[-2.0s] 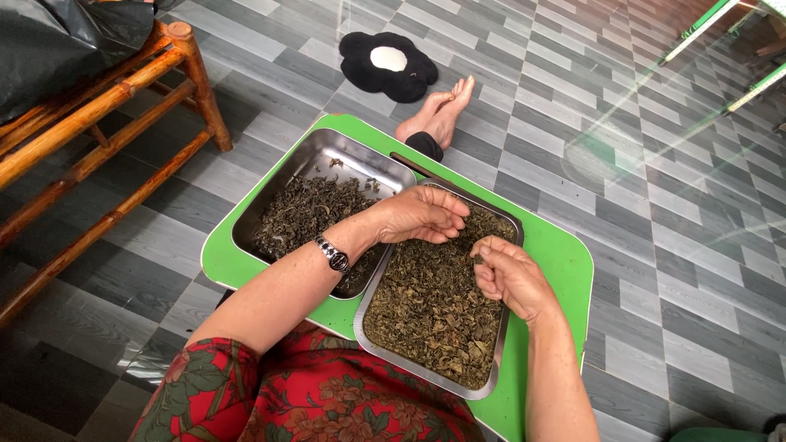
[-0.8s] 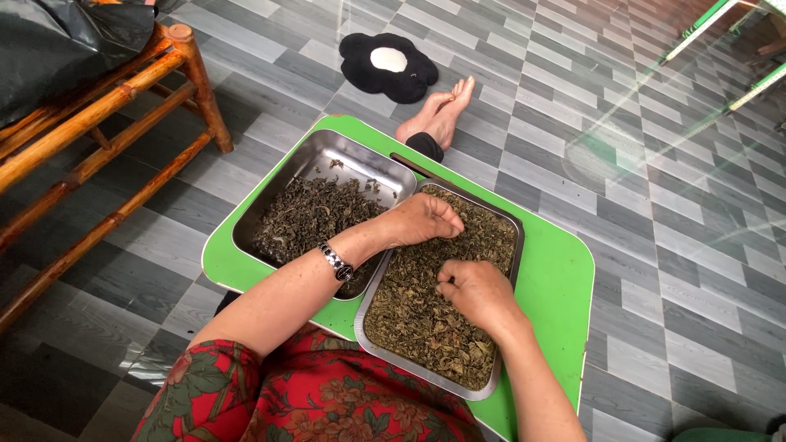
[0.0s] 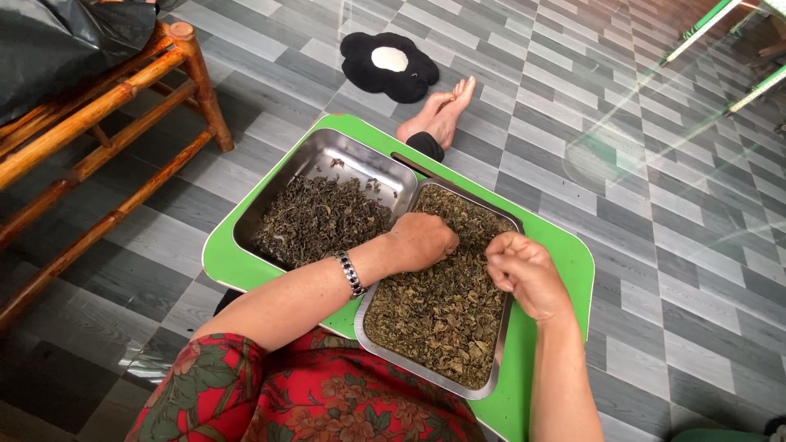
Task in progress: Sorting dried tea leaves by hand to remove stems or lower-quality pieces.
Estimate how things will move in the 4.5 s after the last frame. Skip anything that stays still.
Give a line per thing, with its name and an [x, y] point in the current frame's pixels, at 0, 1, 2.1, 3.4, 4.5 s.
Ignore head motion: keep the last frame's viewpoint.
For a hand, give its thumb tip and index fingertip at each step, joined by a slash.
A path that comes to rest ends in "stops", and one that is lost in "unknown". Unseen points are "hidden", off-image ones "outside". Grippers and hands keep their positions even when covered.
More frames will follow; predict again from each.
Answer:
small bunch of dark dried tea leaves: [501, 252] hidden hidden [514, 269] hidden
left hand: [442, 255]/[445, 254] [456, 209]/[463, 214] [445, 233]/[454, 235] [418, 247]/[423, 264] [449, 264]/[441, 265]
right hand: [495, 258]/[491, 253] [507, 247]/[504, 245] [508, 245]/[492, 239] [511, 254]/[499, 244] [483, 254]/[477, 249]

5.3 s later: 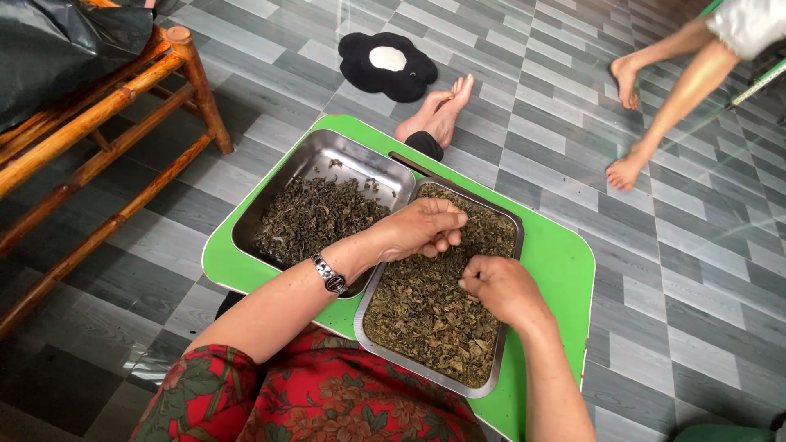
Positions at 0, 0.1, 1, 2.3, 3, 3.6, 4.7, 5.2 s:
left hand: [459, 218]/[460, 225] [457, 217]/[458, 225] [428, 208]/[422, 208] [455, 195]/[458, 200] [446, 233]/[457, 231] [444, 232]/[449, 235] [334, 175]/[333, 175] [363, 203]/[355, 204]
right hand: [468, 282]/[466, 284] [473, 271]/[470, 274] [501, 249]/[500, 240] [484, 251]/[472, 243] [476, 268]/[465, 269] [481, 263]/[472, 265] [450, 177]/[416, 185] [436, 248]/[437, 253]

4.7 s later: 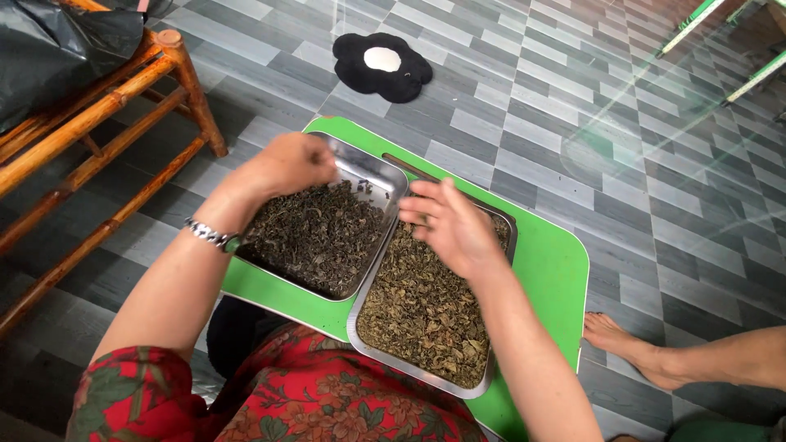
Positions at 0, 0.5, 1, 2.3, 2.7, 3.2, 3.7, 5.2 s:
left hand: [332, 176]/[331, 176] [362, 204]/[354, 204] [437, 283]/[436, 283] [431, 248]/[446, 246] [417, 268]/[424, 272] [413, 272]/[418, 271] [435, 306]/[438, 295] [440, 270]/[447, 278]
right hand: [450, 178]/[415, 185] [436, 249]/[437, 253] [463, 285]/[459, 286] [446, 280]/[441, 280] [427, 307]/[422, 296] [462, 288]/[457, 283] [476, 275]/[478, 270] [458, 306]/[453, 294]

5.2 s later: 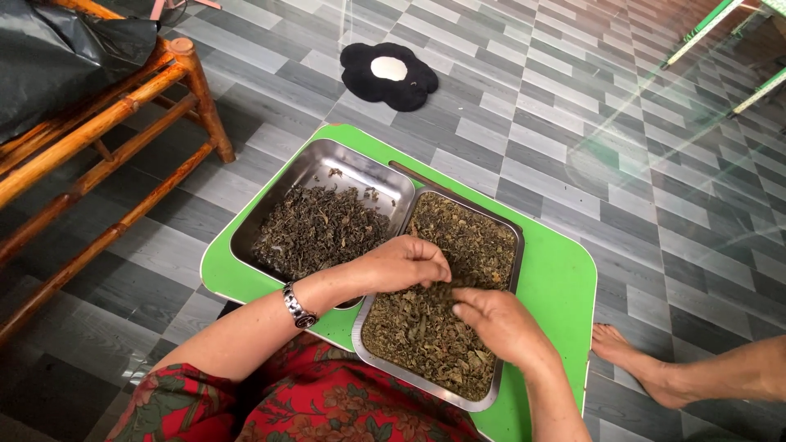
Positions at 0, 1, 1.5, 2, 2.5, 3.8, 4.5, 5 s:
left hand: [441, 275]/[447, 283] [421, 294]/[421, 296] [439, 276]/[444, 293] [422, 244]/[438, 249] [430, 266]/[445, 269] [429, 292]/[432, 279] [410, 269]/[394, 266] [404, 273]/[401, 281]
right hand: [459, 310]/[454, 299] [472, 290]/[462, 287] [470, 289]/[459, 289] [456, 304]/[448, 302] [441, 318]/[440, 323] [494, 270]/[494, 265] [467, 275]/[454, 277] [468, 298]/[453, 304]

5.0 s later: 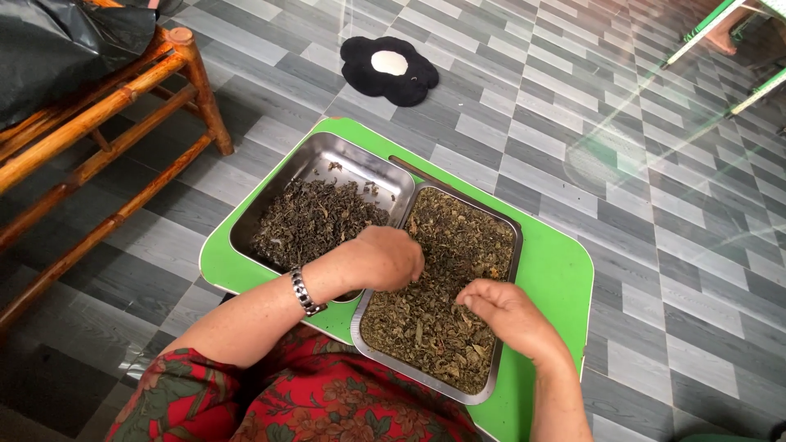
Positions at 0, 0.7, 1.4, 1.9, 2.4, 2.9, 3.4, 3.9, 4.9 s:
left hand: [409, 270]/[406, 277] [421, 261]/[416, 263] [446, 268]/[440, 260] [441, 262]/[438, 258] [452, 236]/[457, 252] [445, 225]/[467, 231] [452, 236]/[465, 239] [455, 268]/[458, 270] [445, 277]/[444, 273]
right hand: [472, 296]/[457, 301] [466, 305]/[457, 303] [487, 263]/[481, 268] [514, 267]/[510, 254] [476, 271]/[474, 259] [474, 304]/[469, 291] [460, 282]/[454, 281] [491, 261]/[485, 262] [520, 254]/[509, 260]

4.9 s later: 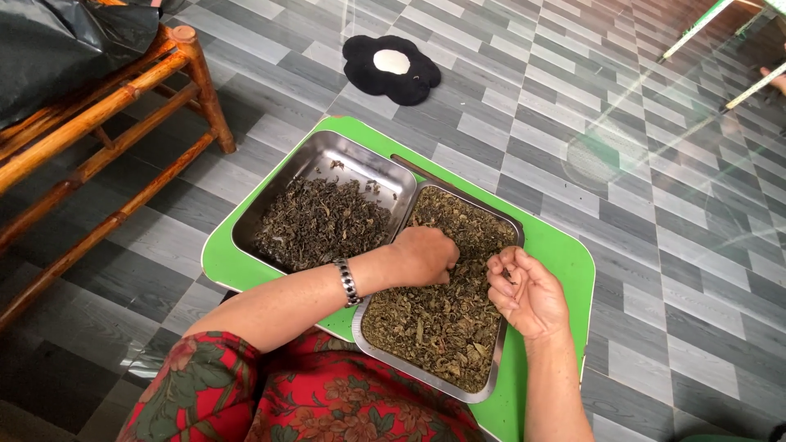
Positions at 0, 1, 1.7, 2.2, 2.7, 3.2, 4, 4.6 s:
left hand: [445, 275]/[444, 270] [444, 259]/[452, 268] [448, 235]/[458, 242] [446, 280]/[440, 278] [441, 269]/[439, 268] [445, 264]/[444, 265] [448, 225]/[463, 228] [456, 273]/[456, 272]
right hand: [521, 251]/[510, 257] [501, 261]/[484, 261] [492, 278]/[480, 284] [476, 282]/[470, 283] [478, 278]/[470, 280] [479, 278]/[471, 279] [488, 272]/[486, 267] [494, 276]/[483, 280]

